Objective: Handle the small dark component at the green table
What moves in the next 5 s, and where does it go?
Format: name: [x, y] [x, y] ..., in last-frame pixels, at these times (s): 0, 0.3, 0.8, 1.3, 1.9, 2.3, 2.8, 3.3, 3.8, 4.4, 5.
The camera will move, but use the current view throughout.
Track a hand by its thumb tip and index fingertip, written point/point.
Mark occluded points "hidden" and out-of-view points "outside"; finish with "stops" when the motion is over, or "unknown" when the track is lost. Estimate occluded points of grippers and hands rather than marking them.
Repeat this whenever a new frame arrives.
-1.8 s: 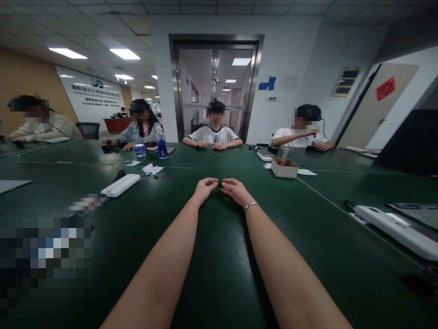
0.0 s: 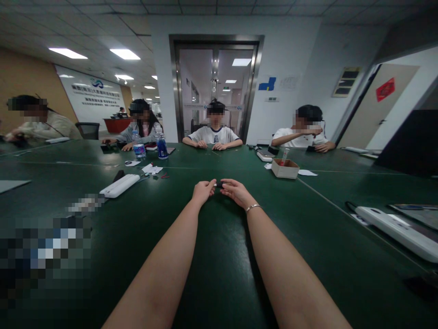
left hand: [216, 179]/[214, 190] [215, 179]/[213, 190] [219, 183]/[218, 182] [218, 182]/[217, 188] [217, 181]/[215, 188] [215, 180]/[214, 189] [213, 178]/[213, 187] [213, 177]/[212, 190] [216, 182]/[215, 186] [217, 182]/[216, 182] [216, 183]/[216, 182]

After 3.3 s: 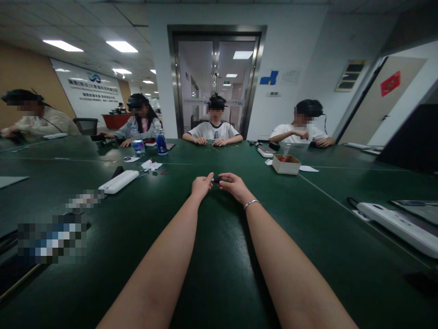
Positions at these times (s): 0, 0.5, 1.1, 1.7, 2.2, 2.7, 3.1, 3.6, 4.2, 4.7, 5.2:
left hand: [213, 173]/[212, 186] [216, 178]/[215, 182] [217, 178]/[216, 178] [216, 179]/[216, 178] [214, 179]/[216, 178] [215, 178]/[216, 178] [215, 178]/[217, 179] [215, 178]/[217, 179] [219, 181]/[218, 179] stops
right hand: [219, 184]/[220, 177] [222, 180]/[222, 177] [222, 179]/[222, 178] [221, 179]/[222, 178] [221, 180]/[222, 178] [221, 180]/[222, 178] [221, 180]/[222, 178] [221, 181]/[221, 178] [221, 177]/[223, 179] [222, 173]/[226, 182] [222, 178]/[223, 179]

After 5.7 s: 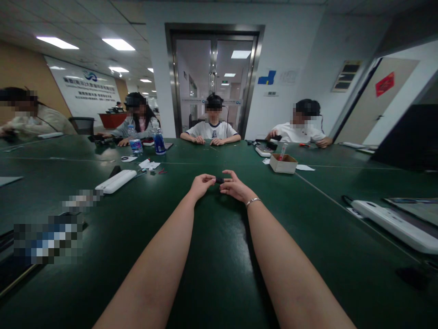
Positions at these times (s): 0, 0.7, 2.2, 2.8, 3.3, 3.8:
left hand: [217, 180]/[215, 178] [216, 178]/[214, 187] [214, 180]/[216, 181] stops

